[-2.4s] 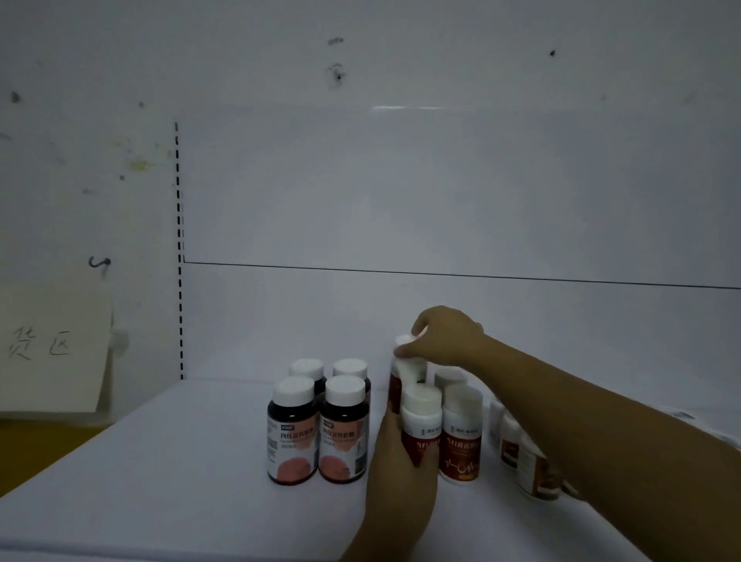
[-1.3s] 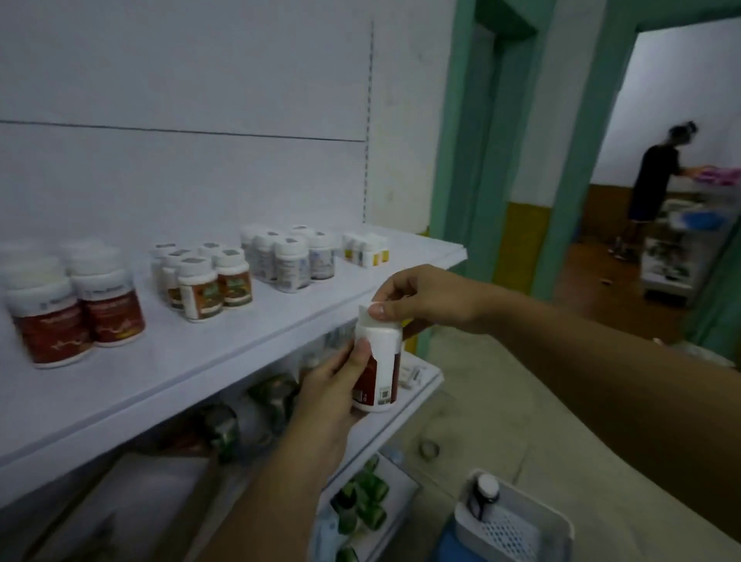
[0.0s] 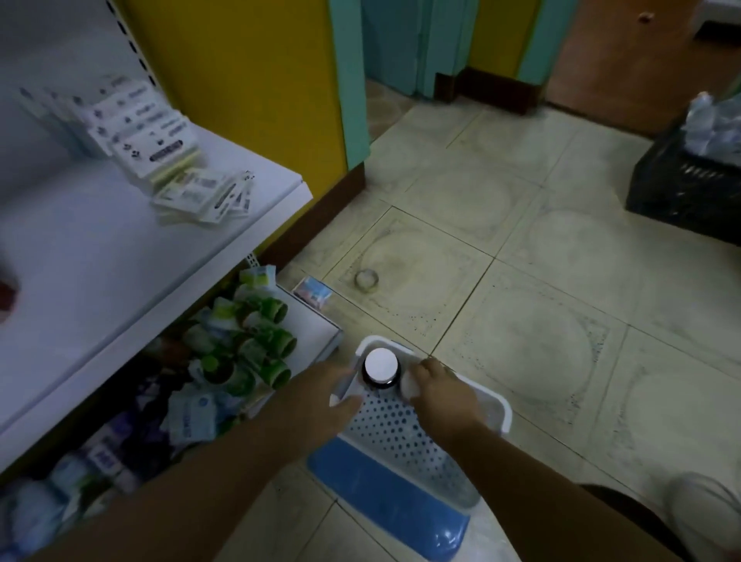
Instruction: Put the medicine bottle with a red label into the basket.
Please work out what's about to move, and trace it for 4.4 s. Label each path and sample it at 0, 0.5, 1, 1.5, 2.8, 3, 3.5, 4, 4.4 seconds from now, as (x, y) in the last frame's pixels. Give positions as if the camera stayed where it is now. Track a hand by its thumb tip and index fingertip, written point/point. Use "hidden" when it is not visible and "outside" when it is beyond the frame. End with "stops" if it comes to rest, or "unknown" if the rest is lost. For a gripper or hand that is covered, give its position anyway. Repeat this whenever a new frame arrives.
white medicine bottle with red label: hidden hidden hidden hidden hidden hidden hidden (523, 454) (513, 430)
left hand: (364, 389)/(358, 368) outside unknown
right hand: (417, 395)/(412, 361) (222, 380)/(163, 292) unknown

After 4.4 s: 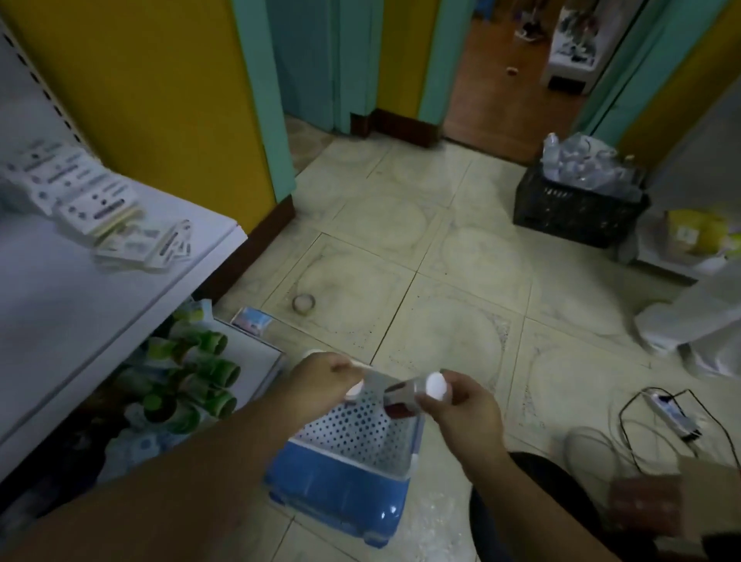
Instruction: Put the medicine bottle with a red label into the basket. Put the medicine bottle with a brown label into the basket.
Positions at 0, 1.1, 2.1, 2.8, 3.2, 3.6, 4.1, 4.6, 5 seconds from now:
right hand: (415, 396)/(425, 378) outside unknown

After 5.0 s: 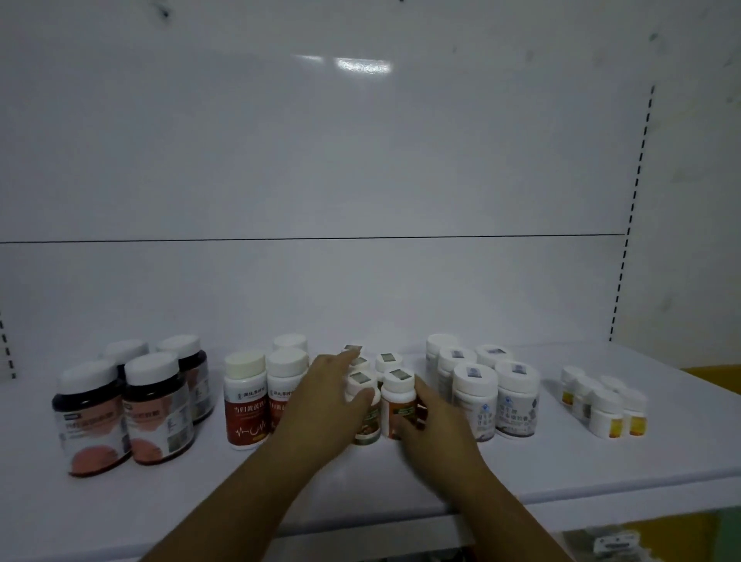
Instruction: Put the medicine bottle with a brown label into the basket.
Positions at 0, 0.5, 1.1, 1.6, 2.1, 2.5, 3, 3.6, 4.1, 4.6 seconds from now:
small white bottle with orange-brown label: (364, 408) (350, 383) (326, 422) (351, 416) (353, 415) (357, 407) (359, 406) hidden hidden hidden
small white bottle with orange-brown label: (389, 365) (389, 365) (389, 365) (389, 365) (389, 365) (389, 365) (383, 362) (362, 343) (349, 385) (351, 388)
left hand: (371, 381)/(362, 342) (348, 341)/(341, 326) (327, 359)/(330, 347) (331, 365)/(341, 356) (348, 410)/(338, 370) (377, 431)/(355, 384) (376, 418)/(356, 381) (337, 367)/(357, 371) (328, 399)/(361, 386) (338, 406)/(366, 390)
right hand: (393, 409)/(392, 376) (388, 406)/(394, 384) (337, 418)/(318, 424) (356, 427)/(345, 412) (349, 460)/(370, 407) (401, 355)/(394, 335) (374, 362)/(381, 351) (357, 286)/(360, 299) (350, 324)/(351, 330) (354, 331)/(362, 346)

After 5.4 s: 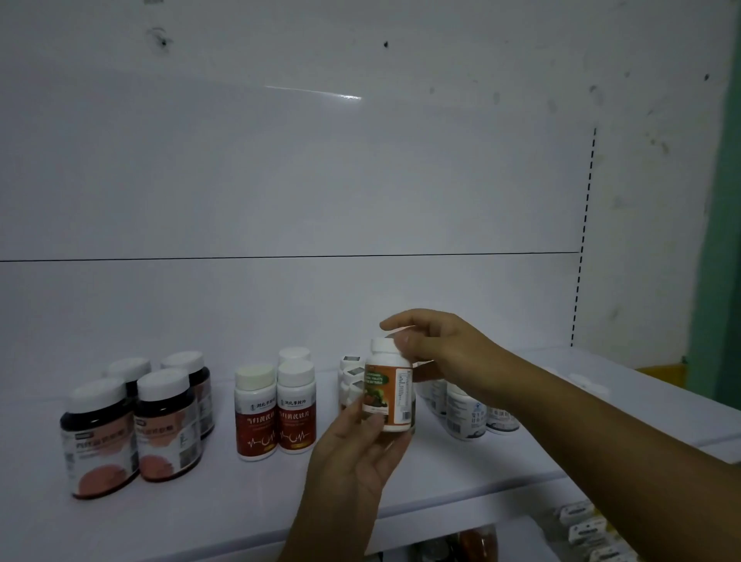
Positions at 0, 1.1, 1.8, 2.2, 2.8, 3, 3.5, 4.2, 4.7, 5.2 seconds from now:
small white bottle with orange-brown label: (356, 375) (356, 375) (365, 338) (489, 429) outside outside outside hidden hidden hidden
small white bottle with orange-brown label: (351, 364) (351, 364) (351, 364) (351, 364) (351, 364) (351, 364) (351, 364) (351, 364) (351, 364) (349, 383)
left hand: (384, 422)/(384, 389) (364, 416)/(346, 374) (352, 395)/(335, 377) (466, 443)/(491, 438) outside outside outside outside (463, 480)/(446, 436) (365, 463)/(366, 428)
right hand: (394, 333)/(376, 332) (378, 359)/(375, 351) (364, 296)/(370, 303) (479, 376)/(474, 386) outside outside outside outside (484, 440)/(467, 396) (343, 368)/(339, 350)

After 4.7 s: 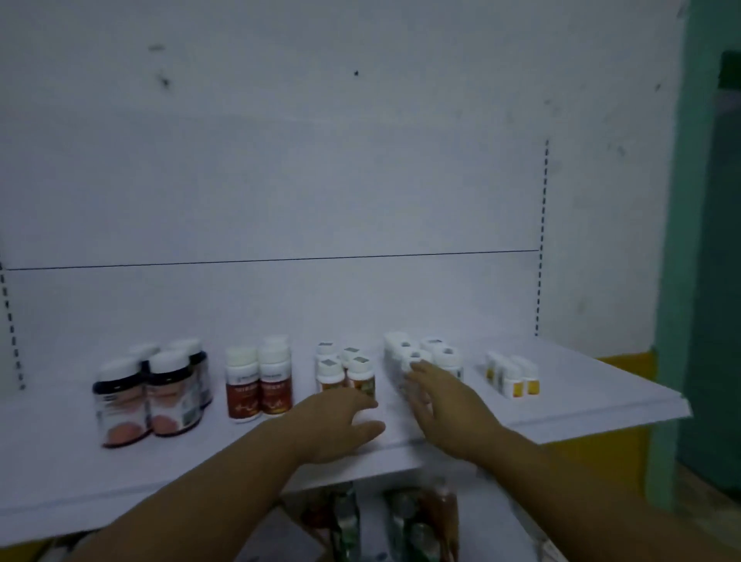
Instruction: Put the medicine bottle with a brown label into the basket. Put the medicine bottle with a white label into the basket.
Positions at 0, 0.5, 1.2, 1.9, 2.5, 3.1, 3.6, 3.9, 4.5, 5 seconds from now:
small white bottle with orange-brown label: (325, 350) (322, 364) (367, 335) outside outside outside hidden hidden hidden hidden
left hand: (386, 422)/(383, 395) (318, 413)/(325, 392) (342, 338)/(372, 343) outside outside outside (593, 504)/(578, 461) (463, 443)/(452, 399) (446, 411)/(451, 385) (422, 391)/(417, 373)
right hand: (409, 396)/(402, 365) (316, 351)/(315, 337) (383, 305)/(366, 295) outside outside outside outside/(591, 517) (489, 451)/(487, 417) (444, 376)/(448, 350) (461, 370)/(472, 347)

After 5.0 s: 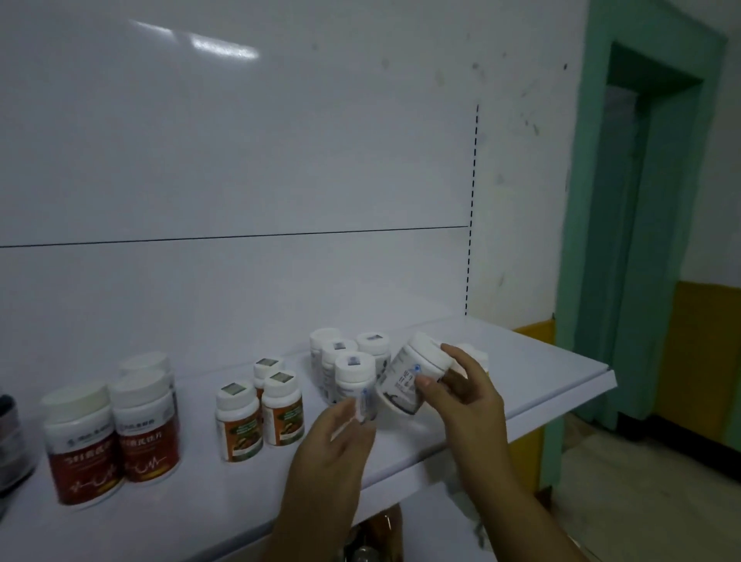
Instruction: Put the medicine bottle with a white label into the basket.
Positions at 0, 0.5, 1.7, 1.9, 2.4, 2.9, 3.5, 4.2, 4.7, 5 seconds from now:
wide medicine bottle with white label: (412, 373) (380, 406) (385, 388) (375, 392) (382, 385) (397, 381) (409, 404) (398, 373) (421, 364) (421, 364)
wide medicine bottle with white label: (355, 386) (355, 386) (355, 386) (355, 386) (355, 386) (355, 386) (355, 386) (356, 388) (382, 376) (382, 394)
left hand: (374, 417)/(363, 390) (332, 411)/(384, 428) (367, 410)/(382, 405) (394, 421)/(365, 395) (386, 421)/(364, 388) (396, 420)/(375, 384) (398, 393)/(411, 416) (373, 367)/(358, 343) (380, 341)/(380, 340) (409, 354)/(394, 343)
right hand: (420, 380)/(434, 350) (404, 365)/(406, 376) (400, 357)/(395, 342) (393, 354)/(380, 342) (396, 363)/(384, 340) (408, 366)/(394, 344) (407, 362)/(395, 389) (392, 378)/(393, 350) (417, 377)/(389, 408) (427, 396)/(389, 393)

